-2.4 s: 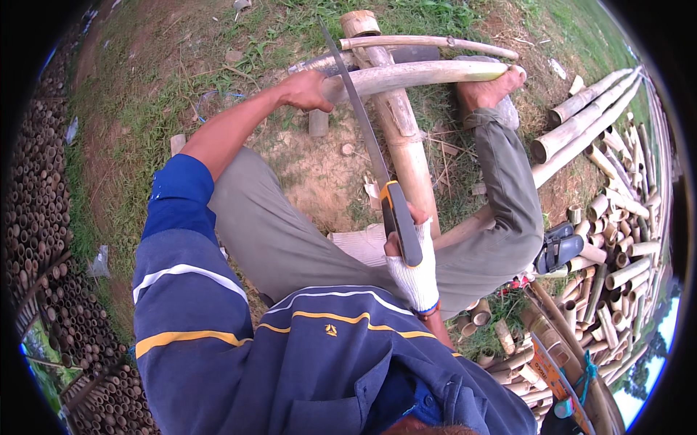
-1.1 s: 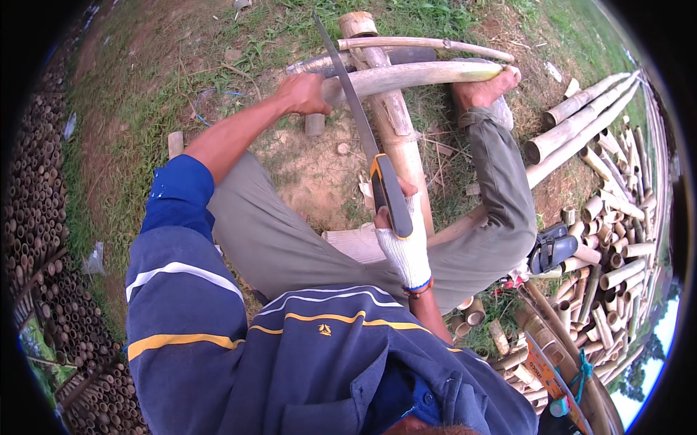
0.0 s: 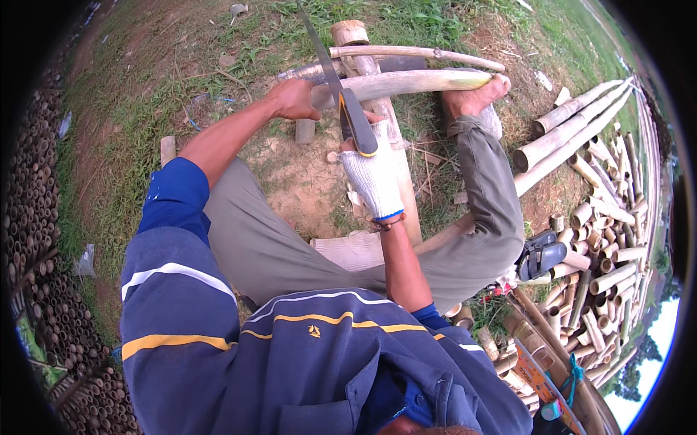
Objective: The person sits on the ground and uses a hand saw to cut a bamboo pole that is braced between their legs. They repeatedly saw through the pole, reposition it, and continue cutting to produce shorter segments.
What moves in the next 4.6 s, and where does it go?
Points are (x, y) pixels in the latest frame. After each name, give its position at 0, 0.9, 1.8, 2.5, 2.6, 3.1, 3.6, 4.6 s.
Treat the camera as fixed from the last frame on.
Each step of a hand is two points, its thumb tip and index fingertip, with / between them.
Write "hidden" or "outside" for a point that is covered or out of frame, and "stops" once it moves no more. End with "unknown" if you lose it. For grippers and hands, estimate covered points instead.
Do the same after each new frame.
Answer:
hand saw with black and orange handle: (338, 89) (368, 203) (341, 107) (349, 110) (342, 120) (348, 86) (361, 152) (349, 134)
right hand: (344, 155)/(358, 124) (384, 275)/(395, 246) (359, 171)/(382, 140) (365, 172)/(386, 138) (361, 187)/(379, 151) (360, 144)/(374, 118) (376, 212)/(390, 182) (365, 208)/(380, 178)

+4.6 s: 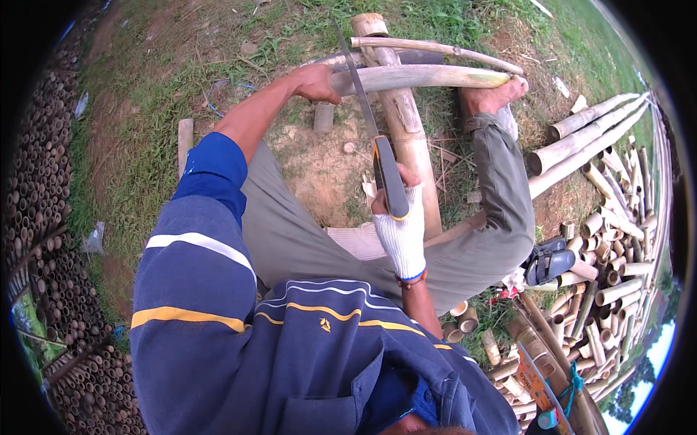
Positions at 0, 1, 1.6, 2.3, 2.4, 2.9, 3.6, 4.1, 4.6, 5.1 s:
hand saw with black and orange handle: (370, 125) (375, 130) (378, 154) (367, 99) (365, 87) (367, 103) stops
left hand: (334, 102)/(328, 85) (337, 100)/(326, 85) (337, 107)/(325, 91) (337, 103)/(325, 88) (341, 105)/(325, 91) (336, 106)/(326, 87) (333, 110)/(329, 71) (335, 100)/(323, 68) (335, 102)/(325, 72) (331, 105)/(322, 77)
right hand: (382, 198)/(398, 168) (396, 198)/(411, 168) (396, 211)/(411, 183) (384, 171)/(398, 147) (376, 152)/(390, 128) (369, 169)/(385, 154) (407, 195)/(422, 165) unknown

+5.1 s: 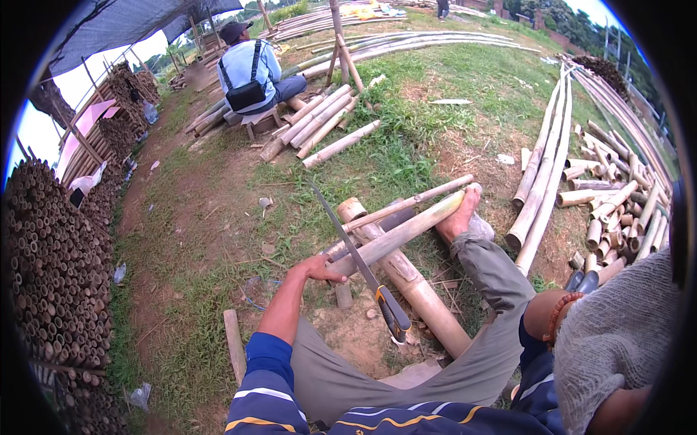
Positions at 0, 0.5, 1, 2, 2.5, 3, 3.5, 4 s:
left hand: (345, 284)/(331, 263) (344, 278)/(330, 261) (330, 257)/(319, 261) (332, 260)/(320, 269) stops
right hand: (593, 289)/(674, 223) (489, 241)/(495, 223) (431, 317)/(434, 301) (434, 317)/(435, 301) (434, 317)/(435, 302) (434, 317)/(436, 302) (435, 316)/(437, 301) (437, 313)/(441, 298)

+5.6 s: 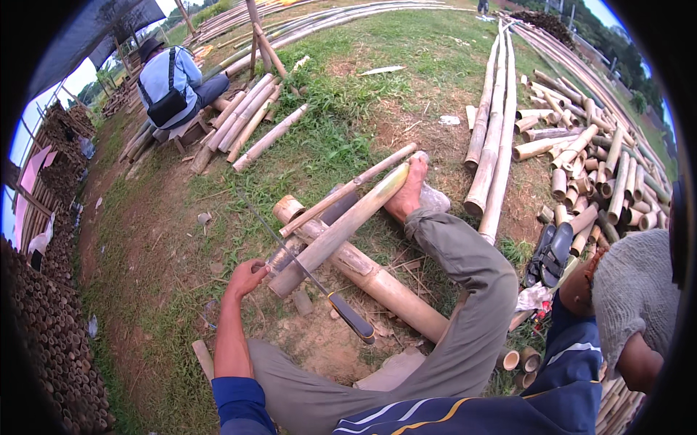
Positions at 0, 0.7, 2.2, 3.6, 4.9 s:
left hand: (266, 271)/(261, 268) (251, 269)/(248, 265) (280, 257)/(272, 258) (294, 289)/(282, 273) (290, 292)/(279, 275)

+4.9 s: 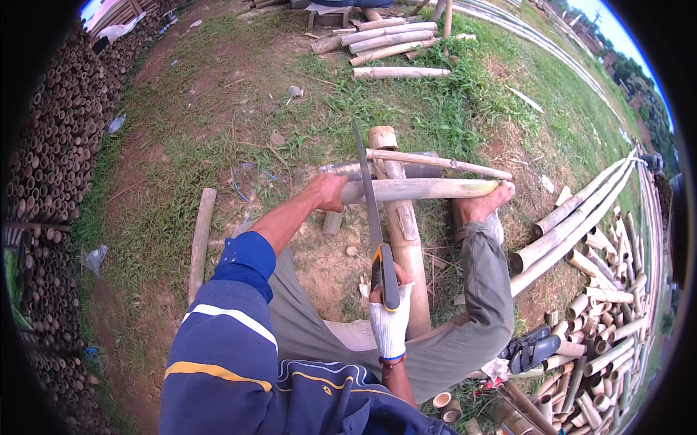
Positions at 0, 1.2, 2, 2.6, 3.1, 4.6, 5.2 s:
hand saw with black and orange handle: (376, 226) (376, 224) (380, 273) (381, 272) (376, 221) (386, 285) (388, 293)
right hand: (377, 293)/(393, 268) (383, 279)/(400, 249) (384, 325)/(398, 302) (385, 330)/(396, 309) (384, 280)/(395, 257) (390, 344)/(399, 324) (394, 357)/(405, 336)

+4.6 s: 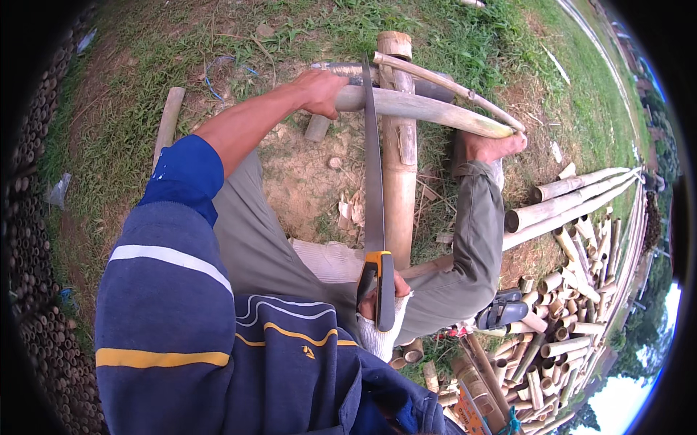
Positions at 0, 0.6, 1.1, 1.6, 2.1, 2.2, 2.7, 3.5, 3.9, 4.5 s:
hand saw with black and orange handle: (375, 212) (376, 222) (369, 144) stops
right hand: (369, 279)/(382, 257) (372, 294)/(386, 272) (350, 198)/(373, 174) (346, 220)/(366, 200) (457, 244)/(487, 232) (441, 238)/(469, 223) (360, 216)/(383, 187) (125, 309)/(86, 244) (117, 317)/(88, 251) (356, 236)/(384, 208)

